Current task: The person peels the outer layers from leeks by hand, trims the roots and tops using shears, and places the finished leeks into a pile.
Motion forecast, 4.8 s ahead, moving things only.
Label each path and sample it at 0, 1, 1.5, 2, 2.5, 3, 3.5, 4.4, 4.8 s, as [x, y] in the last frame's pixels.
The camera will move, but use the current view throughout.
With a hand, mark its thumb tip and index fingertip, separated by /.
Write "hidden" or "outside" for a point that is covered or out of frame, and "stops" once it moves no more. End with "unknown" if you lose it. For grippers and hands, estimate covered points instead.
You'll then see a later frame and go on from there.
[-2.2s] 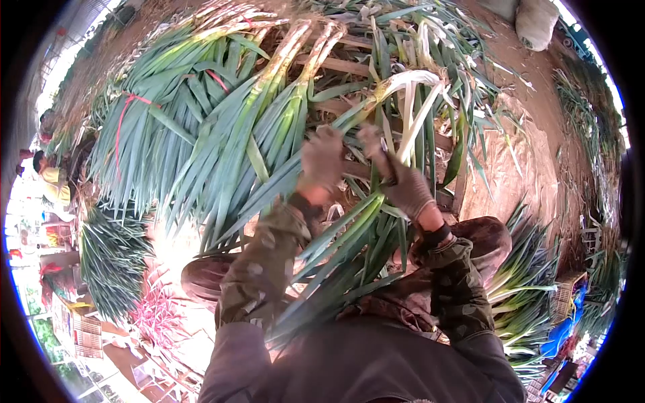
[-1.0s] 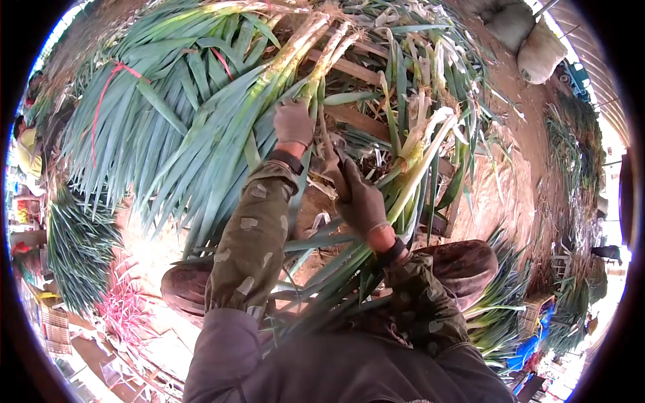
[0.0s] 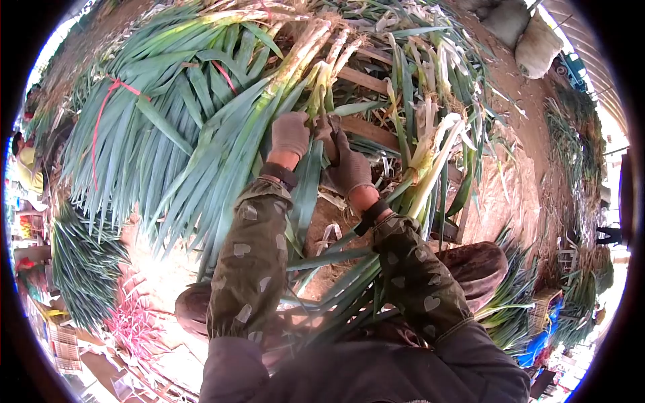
trimming shears: [326, 136] [344, 68] [350, 181] [350, 217] [358, 161] [373, 106] [403, 118] [317, 173] [326, 144]
leek with long white stalk: [316, 99] [322, 90] [329, 117] [338, 149] [337, 150] [339, 146] [392, 188] [399, 163] [399, 163]
leek with pale stalk: hidden hidden [310, 123] [310, 123] [310, 123] [310, 123] [310, 123] [308, 116] [310, 109]
left hand: [305, 126]/[306, 121] [311, 129]/[303, 117] [324, 147]/[317, 142] [330, 173]/[322, 167] [331, 178]/[326, 174] [333, 174]/[323, 166] [380, 212]/[372, 206] [297, 139]/[297, 134] [307, 135]/[298, 124]
right hand: [328, 157]/[342, 130] [346, 88]/[352, 70] [354, 216]/[362, 177] [360, 252]/[369, 212] [358, 190]/[372, 157] [373, 131]/[381, 110] [399, 138]/[411, 115] [322, 202]/[329, 168] [326, 167]/[336, 143]

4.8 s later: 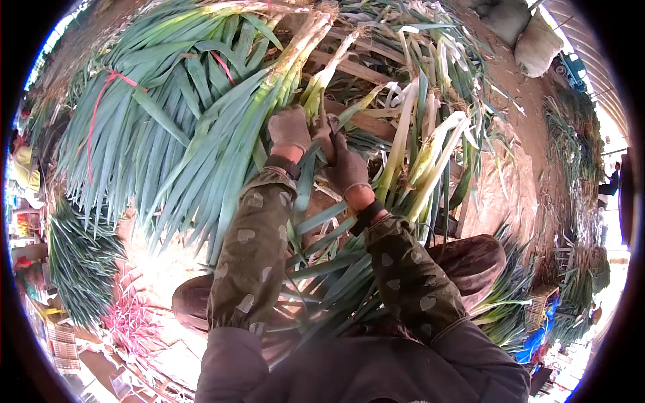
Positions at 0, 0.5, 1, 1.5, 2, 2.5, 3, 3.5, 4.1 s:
trimming shears: [326, 136] [340, 107] [345, 93] [368, 131] [396, 181] [403, 170] [355, 205] [367, 213] [360, 242]
leek with pale stalk: [310, 101] [316, 110] [319, 128] [320, 132] [352, 168] [401, 207] [387, 196] stops
thick leek with dark leaves: hidden hidden hidden [282, 84] [282, 84] [282, 84] [298, 106] [342, 130] [346, 152]
left hand: [306, 127]/[298, 116] [311, 130]/[302, 120] [313, 153]/[309, 144] [319, 152]/[307, 142] [356, 193]/[342, 178] [390, 248]/[378, 237] [262, 129]/[262, 114] [330, 173]/[315, 160] [333, 194]/[316, 184]
right hand: [325, 159]/[336, 135] [343, 133]/[353, 106] [350, 119]/[357, 92] [372, 161]/[380, 129] [400, 222]/[409, 184] [405, 208]/[415, 167] [361, 239]/[366, 193] [372, 251]/[385, 204] [369, 274]/[381, 235]

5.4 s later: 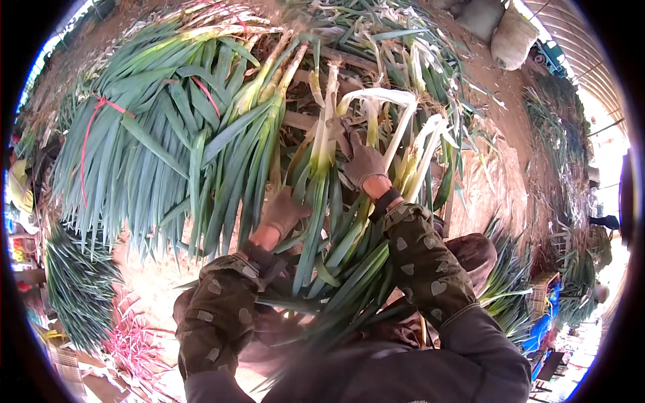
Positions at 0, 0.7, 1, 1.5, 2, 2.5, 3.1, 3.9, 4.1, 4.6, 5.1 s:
trimming shears: [341, 134] [345, 125] [355, 180] [364, 192] [376, 156] [340, 152] [323, 169] [333, 223] [330, 220] [326, 173] [328, 125]
thick leek with dark leaves: [321, 161] [318, 159] [322, 160] [325, 157] [357, 189] [401, 189] [386, 187] stops
slender leek with bent leaf: [274, 106] [274, 106] [274, 106] [274, 106] [274, 106] [274, 106] [279, 105] [310, 150] [309, 148] [309, 145] [308, 151]
left hand: [308, 206]/[299, 196] [304, 191]/[299, 177] [312, 178]/[307, 171] [318, 173]/[307, 168] [348, 200]/[334, 181] [355, 242]/[358, 229] [273, 140]/[261, 123] [313, 199]/[293, 179] [307, 196]/[290, 177] [313, 203]/[291, 170] [312, 207]/[293, 170]
right hand: [343, 158]/[356, 132] [351, 149]/[356, 123] [365, 214]/[368, 177] [370, 225]/[376, 191] [373, 185]/[380, 155] [349, 194]/[350, 151] [336, 209]/[339, 167] [346, 259]/[351, 218] [341, 254]/[346, 213] [335, 204]/[344, 166] [336, 153]/[340, 128]

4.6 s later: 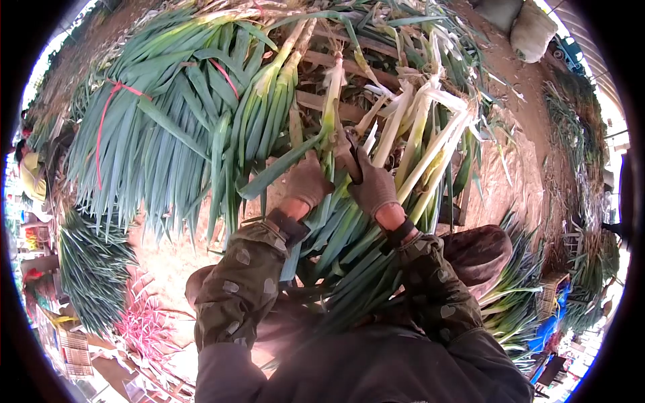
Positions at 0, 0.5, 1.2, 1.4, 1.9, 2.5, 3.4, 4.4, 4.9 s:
trimming shears: [346, 154] [348, 107] [362, 165] [360, 198] [362, 174] [306, 146] [335, 191] [336, 174] [338, 134]
slender leek with bent leaf: [329, 126] [328, 130] [327, 127] [329, 134] [340, 143] [350, 162] stops
thick leek with yellowed sheath: [286, 77] [286, 77] [286, 77] [286, 77] [286, 77] [281, 74] [308, 138] [310, 160] [308, 155]
leafy leek with pale sheath: [264, 81] [264, 81] [264, 81] [264, 81] [264, 81] [262, 82] [296, 123] stops
left hand: [331, 184]/[310, 150] [331, 188]/[312, 150] [322, 180]/[312, 149] [322, 178]/[316, 152] [336, 179]/[332, 166] [260, 113]/[256, 106] [306, 186]/[294, 167] [311, 189]/[300, 175] [311, 184]/[301, 173]
right hand: [354, 185]/[363, 147] [356, 135]/[360, 110] [371, 203]/[377, 161] [370, 237]/[376, 195] [373, 210]/[378, 168] [324, 179]/[320, 140] [345, 233]/[354, 181] [342, 210]/[355, 166] [343, 161]/[353, 126]

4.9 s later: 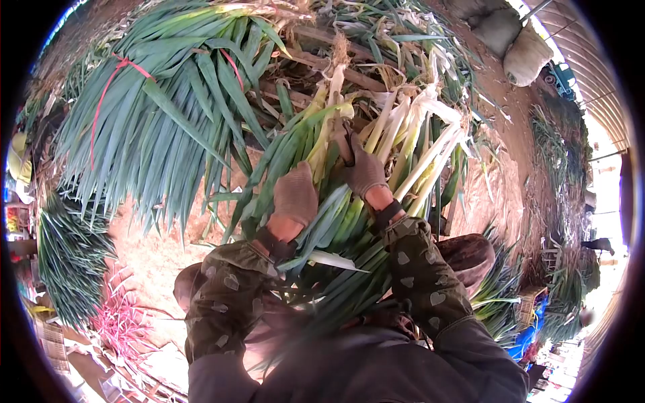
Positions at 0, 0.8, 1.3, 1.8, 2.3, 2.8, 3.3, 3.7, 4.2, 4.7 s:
trimming shears: [342, 139] [360, 146] [346, 220] [345, 220] [353, 154] [363, 149] [373, 184] [371, 157] [360, 134] [356, 166]
thick leek with yellowed sheath: [317, 156] [320, 150] [320, 153] [321, 159] [325, 161] [330, 168] [361, 188] [362, 179] [371, 191] [358, 183]
leafy leek with pale sheath: [308, 117] [308, 117] [308, 117] [308, 117] [308, 117] [308, 117] [308, 117] [308, 117] [308, 117] [322, 127]
left hand: [312, 185]/[304, 174] [310, 173]/[308, 161] [317, 176]/[314, 160] [317, 178]/[312, 157] [322, 183]/[316, 170] [332, 191]/[329, 181] [354, 209]/[352, 203] [354, 210]/[350, 202] [375, 231]/[367, 216] [302, 141]/[302, 136]
right hand: [344, 166]/[356, 133] [365, 179]/[369, 141] [353, 258]/[365, 214] [353, 259]/[364, 213] [362, 191]/[369, 154] [365, 180]/[375, 145] [382, 218]/[388, 178] [379, 183]/[382, 148] [362, 166]/[369, 129] [356, 198]/[367, 159]

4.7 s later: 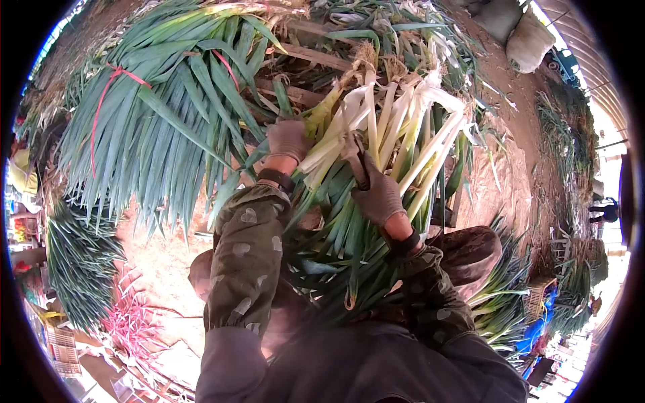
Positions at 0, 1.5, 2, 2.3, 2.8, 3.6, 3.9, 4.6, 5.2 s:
trimming shears: [354, 159] [309, 179] [305, 144] [312, 127] [314, 115] [319, 112] [349, 151] [428, 276] hidden
thick leek with yellowed sheath: [373, 161] [373, 161] [373, 161] [373, 161] [373, 161] [373, 161] [373, 161] [373, 161] [355, 180]
leafy leek with pale sheath: [316, 121] [280, 140] [275, 138] [275, 146] [273, 142] [274, 143] [285, 147] [309, 171] [299, 174]
left hand: [300, 136]/[299, 131] [296, 166]/[281, 150] [290, 164]/[284, 151] [288, 162]/[285, 154] [280, 153]/[284, 150] [280, 153]/[286, 148] [290, 161]/[294, 150] [308, 176]/[308, 162] [302, 180]/[303, 155]
right hand: [355, 192]/[365, 152] [323, 214]/[328, 171] [316, 176]/[321, 141] [322, 154]/[326, 120] [324, 139]/[328, 111] [330, 135]/[330, 109] [361, 179]/[363, 141] [417, 307]/[440, 267] [343, 140]/[354, 140]

